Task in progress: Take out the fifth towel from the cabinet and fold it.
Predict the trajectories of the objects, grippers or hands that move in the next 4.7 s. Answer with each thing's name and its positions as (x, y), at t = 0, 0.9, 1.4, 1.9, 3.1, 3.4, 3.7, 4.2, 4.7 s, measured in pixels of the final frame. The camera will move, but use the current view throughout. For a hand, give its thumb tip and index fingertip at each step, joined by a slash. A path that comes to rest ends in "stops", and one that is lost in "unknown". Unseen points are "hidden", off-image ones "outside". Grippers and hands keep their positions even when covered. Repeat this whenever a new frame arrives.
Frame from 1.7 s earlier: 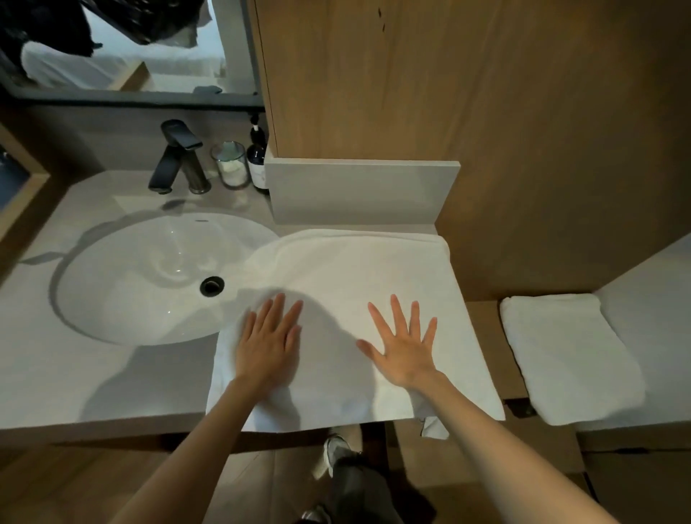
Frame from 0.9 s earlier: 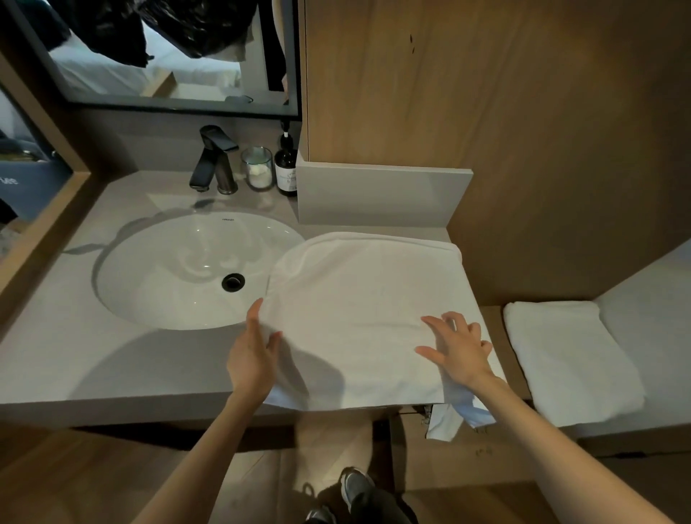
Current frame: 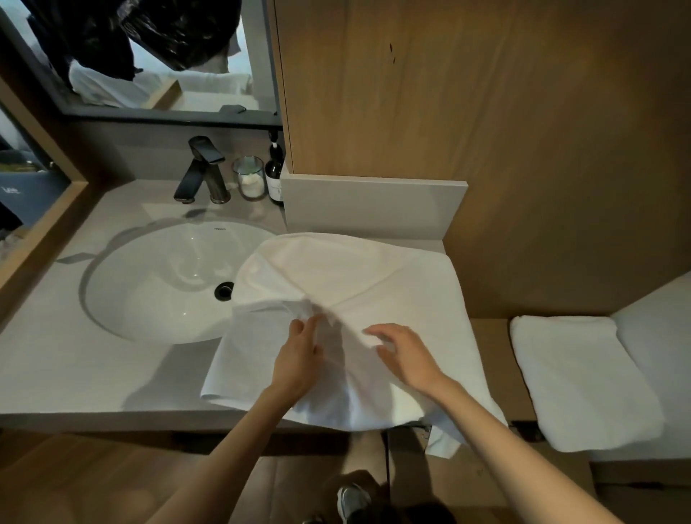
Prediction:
white hand towel: (354, 324) (337, 323) (344, 332) (341, 341) outside outside outside outside outside
left hand: (315, 343)/(322, 314) (317, 348)/(324, 311) (319, 357)/(319, 313) (333, 413)/(321, 353) (471, 419)/(472, 390) outside outside outside outside
right hand: (375, 345)/(365, 329) (341, 352)/(336, 314) (443, 385)/(462, 363) (432, 407)/(447, 366) (474, 438)/(484, 423) outside outside outside outside

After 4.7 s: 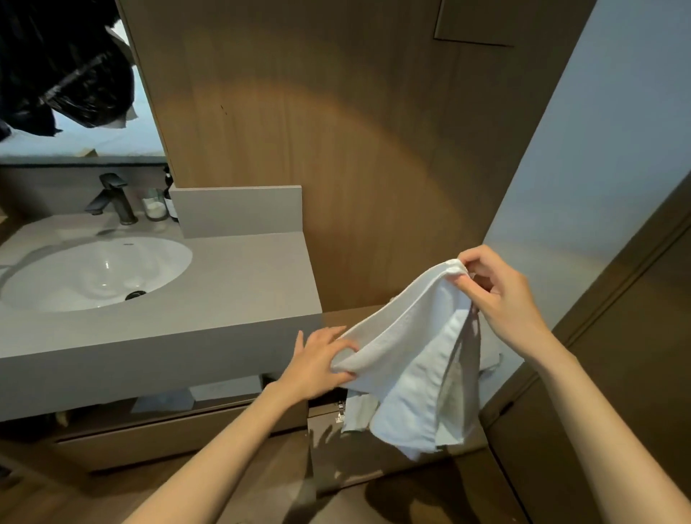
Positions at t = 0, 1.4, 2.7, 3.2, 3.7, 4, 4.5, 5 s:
white hand towel: (419, 357) (239, 345) (242, 284) (244, 273) (244, 279) stops
left hand: (356, 372)/(357, 352) (132, 300)/(127, 308) (180, 233)/(181, 236) (183, 233)/(177, 225) (226, 246)/(226, 237) (207, 243)/(201, 238) (229, 265)/(228, 253) (210, 266)/(211, 257)
right hand: (452, 272)/(452, 273) (342, 278)/(339, 275) (304, 232)/(304, 232) (297, 227)/(302, 222) (260, 247)/(263, 239) (279, 246)/(282, 237) (259, 263)/(261, 254) (259, 263)/(267, 255)

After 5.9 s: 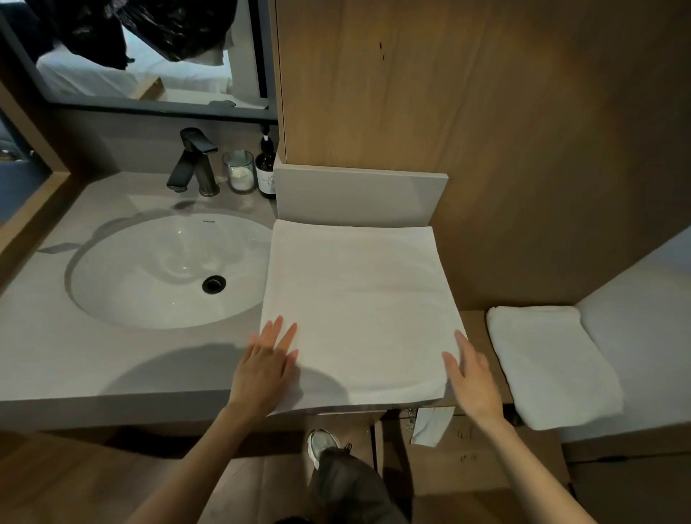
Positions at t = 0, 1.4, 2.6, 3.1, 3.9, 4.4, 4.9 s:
white hand towel: (360, 311) (362, 311) (357, 278) stops
left hand: (296, 351)/(292, 331) (261, 381)/(285, 365) (267, 270)/(265, 280) (269, 255)/(267, 264) (287, 267)/(283, 255) (337, 290)/(341, 271) (304, 299)/(300, 272)
right hand: (445, 351)/(456, 330) (466, 397)/(453, 361) (444, 282)/(444, 292) (448, 275)/(450, 284) (417, 282)/(415, 266) (387, 295)/(387, 271) (418, 303)/(422, 277)

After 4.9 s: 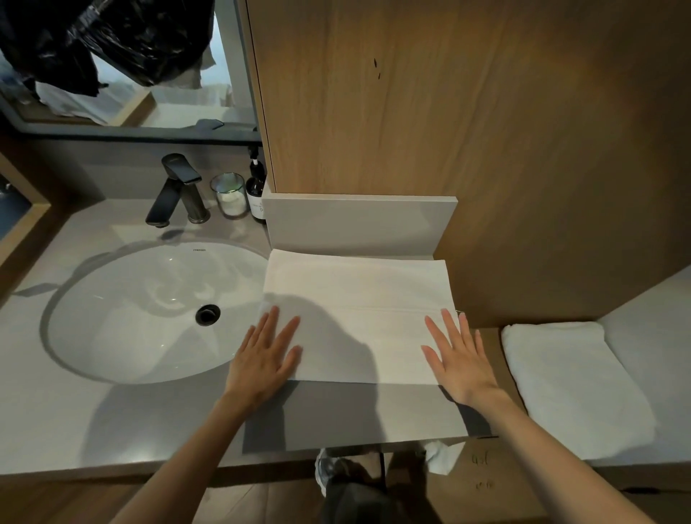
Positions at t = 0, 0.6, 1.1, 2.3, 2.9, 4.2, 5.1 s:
white hand towel: (358, 319) (358, 358) (356, 390) (359, 343) (359, 339) (363, 342) (402, 355)
left hand: (297, 347)/(294, 313) (301, 448)/(288, 370) (244, 459)/(273, 416) (272, 296)/(264, 312) (313, 310)/(315, 292) (295, 314)/(278, 288) (395, 248)/(435, 211)
right hand: (426, 346)/(430, 314) (428, 453)/(426, 369) (469, 459)/(434, 415) (452, 332)/(462, 333) (398, 326)/(392, 299) (405, 333)/(411, 311) (409, 266)/(402, 241)

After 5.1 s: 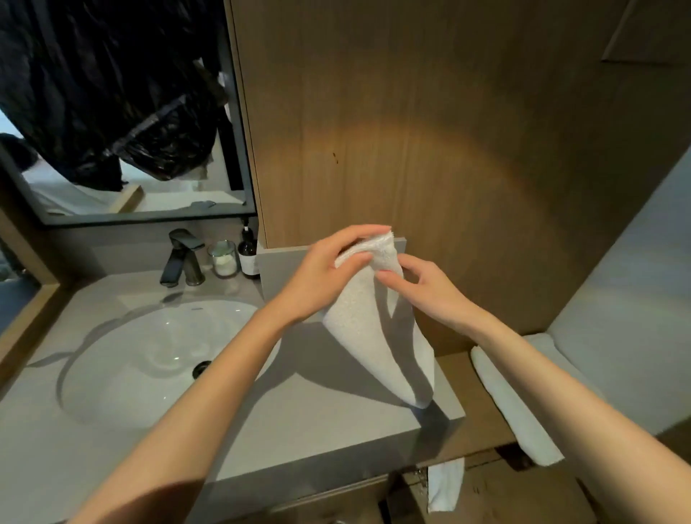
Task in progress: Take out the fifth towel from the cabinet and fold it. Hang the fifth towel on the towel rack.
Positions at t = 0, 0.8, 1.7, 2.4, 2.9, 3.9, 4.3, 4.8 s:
white hand towel: (380, 324) outside outside outside outside outside outside outside
left hand: (365, 254)/(384, 230) outside unknown
right hand: (375, 265)/(369, 256) outside unknown

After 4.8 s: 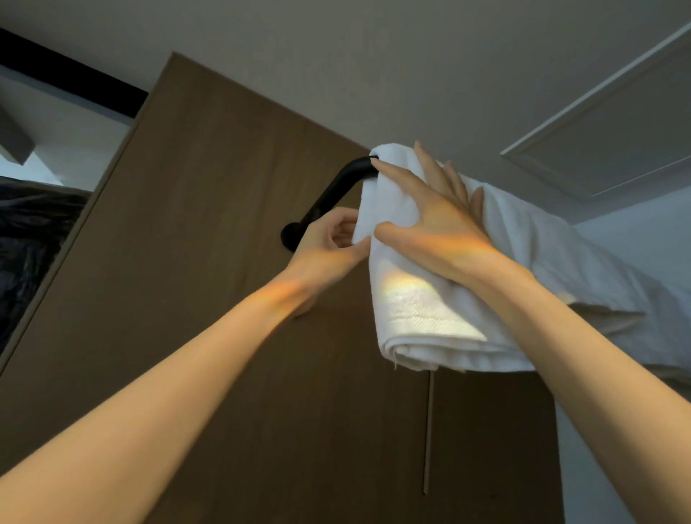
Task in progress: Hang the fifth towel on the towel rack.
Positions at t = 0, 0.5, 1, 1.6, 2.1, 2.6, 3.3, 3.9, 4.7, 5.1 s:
white hand towel: (426, 276) (407, 234) (405, 228) (424, 224) (425, 225) (418, 237) (427, 224) (526, 228) (526, 228) hidden
left hand: (381, 237)/(374, 217) (367, 266)/(360, 251) (357, 307)/(347, 288) (378, 278)/(360, 250) (410, 269)/(364, 249) (392, 283)/(375, 228) (378, 288)/(353, 245) (479, 431)/(457, 336) unknown
right hand: (379, 226)/(372, 155) (367, 265)/(378, 202) (378, 262)/(411, 196) (422, 294)/(407, 255) (448, 277)/(422, 241) (372, 180)/(388, 134) (408, 274)/(413, 221) (613, 487)/(583, 369) unknown

